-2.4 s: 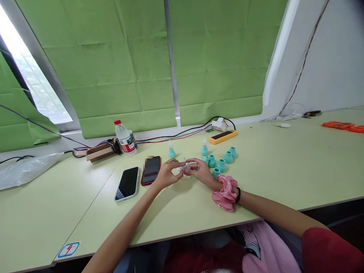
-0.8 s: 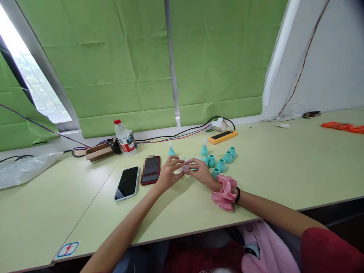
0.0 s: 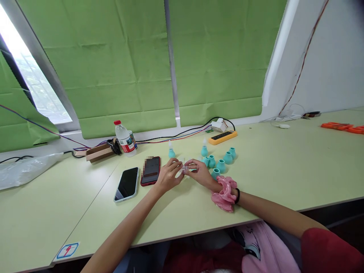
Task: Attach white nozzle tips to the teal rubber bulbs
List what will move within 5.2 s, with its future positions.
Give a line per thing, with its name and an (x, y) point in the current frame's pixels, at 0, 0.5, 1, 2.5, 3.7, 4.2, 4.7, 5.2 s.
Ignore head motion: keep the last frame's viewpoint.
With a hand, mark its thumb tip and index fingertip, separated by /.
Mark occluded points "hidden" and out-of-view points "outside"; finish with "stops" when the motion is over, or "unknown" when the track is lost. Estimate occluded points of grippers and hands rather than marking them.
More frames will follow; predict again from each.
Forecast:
left hand: (183, 172)/(186, 167) (181, 167)/(186, 166) (182, 170)/(184, 172) (183, 165)/(184, 165) (182, 168)/(184, 168) (183, 170)/(185, 172) (185, 174)/(186, 173) (187, 179)/(188, 176)
right hand: (184, 171)/(185, 166) (184, 174)/(183, 167) (185, 172)/(182, 164) (188, 174)/(184, 165) (191, 172)/(188, 167) (192, 172)/(187, 168) (191, 174)/(187, 171) (190, 182)/(191, 181)

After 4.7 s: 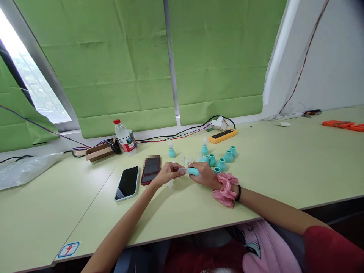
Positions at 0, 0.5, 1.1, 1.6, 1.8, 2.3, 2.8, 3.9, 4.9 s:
translucent white nozzle base: (185, 171) (185, 175) (186, 162) (187, 163) (187, 166) (186, 167) (185, 169) (185, 168) (184, 172)
left hand: (185, 173)/(187, 172) (187, 178)/(189, 175) (184, 169)/(185, 164) (179, 176)/(180, 173) (180, 172)/(179, 173) (178, 164)/(180, 163) (180, 169)/(182, 168) (181, 169)/(183, 166) (180, 171)/(183, 171)
right hand: (191, 173)/(187, 170) (190, 181)/(191, 180) (189, 164)/(189, 169) (188, 168)/(190, 169) (188, 170)/(189, 168) (189, 171)/(187, 168) (189, 171)/(188, 167) (187, 173)/(189, 173) (184, 175)/(187, 178)

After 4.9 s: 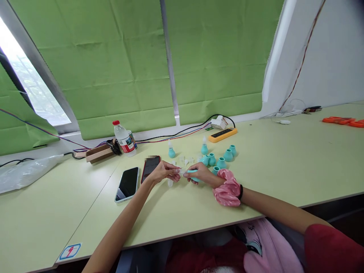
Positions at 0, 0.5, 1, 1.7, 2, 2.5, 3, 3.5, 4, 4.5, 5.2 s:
teal rubber bulb: (193, 175) (195, 175) (197, 175) (183, 142) (186, 149) stops
translucent white nozzle base: (183, 172) (184, 169) (187, 169) (186, 154) (185, 149) (185, 142) stops
small white nozzle tip: (179, 171) (181, 168) (183, 168) hidden hidden hidden (185, 138) stops
left hand: (179, 171)/(182, 171) (180, 165)/(183, 167) (183, 168)/(186, 168) (181, 136)/(178, 132) (186, 140)/(185, 138) (184, 138)/(182, 135) (176, 170)/(179, 169) (174, 170)/(178, 166) (177, 170)/(182, 166) (173, 171)/(180, 165) (179, 172)/(183, 168)
right hand: (184, 175)/(187, 178) (185, 167)/(187, 173) (187, 164)/(187, 173) (196, 161)/(194, 154) (196, 159)/(194, 154) (191, 176)/(187, 170) (187, 173)/(180, 168) (191, 173)/(186, 174) (185, 178)/(181, 168) (180, 193)/(172, 182) (185, 178)/(183, 167)

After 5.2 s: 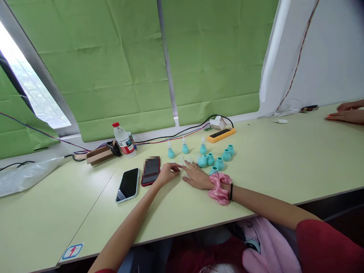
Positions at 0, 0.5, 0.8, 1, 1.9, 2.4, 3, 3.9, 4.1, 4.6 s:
left hand: (179, 173)/(183, 168) (182, 176)/(187, 175) (184, 175)/(188, 174) (184, 175)/(187, 173) (188, 173)/(189, 172) (188, 177)/(190, 172) (186, 176)/(190, 172) (185, 175)/(185, 174) stops
right hand: (184, 178)/(182, 167) (183, 180)/(180, 168) (183, 181)/(182, 165) (182, 183)/(184, 163) (184, 180)/(183, 162) (187, 179)/(182, 166) (186, 180)/(182, 167) (190, 176)/(187, 175) (190, 177)/(189, 177) (188, 177)/(186, 173)

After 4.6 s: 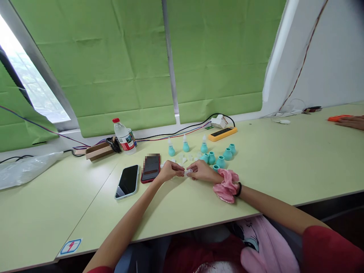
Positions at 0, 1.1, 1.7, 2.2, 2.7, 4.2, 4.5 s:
teal rubber bulb: (204, 159) (204, 159) (204, 159) (204, 159) (204, 159) (185, 178) (190, 170)
translucent white nozzle base: (188, 172) (186, 169) (184, 169) (183, 169) (178, 161) stops
left hand: (185, 173)/(185, 171) (184, 167)/(185, 167) (183, 166)/(184, 164) (183, 162)/(184, 165) (177, 156)/(182, 157) (178, 158)/(180, 159) (179, 159)/(181, 160)
right hand: (188, 175)/(186, 171) (185, 171)/(183, 169) (185, 170)/(185, 168) (185, 170)/(187, 167) (189, 163)/(189, 156) (185, 186)/(183, 173) (187, 175)/(184, 171)

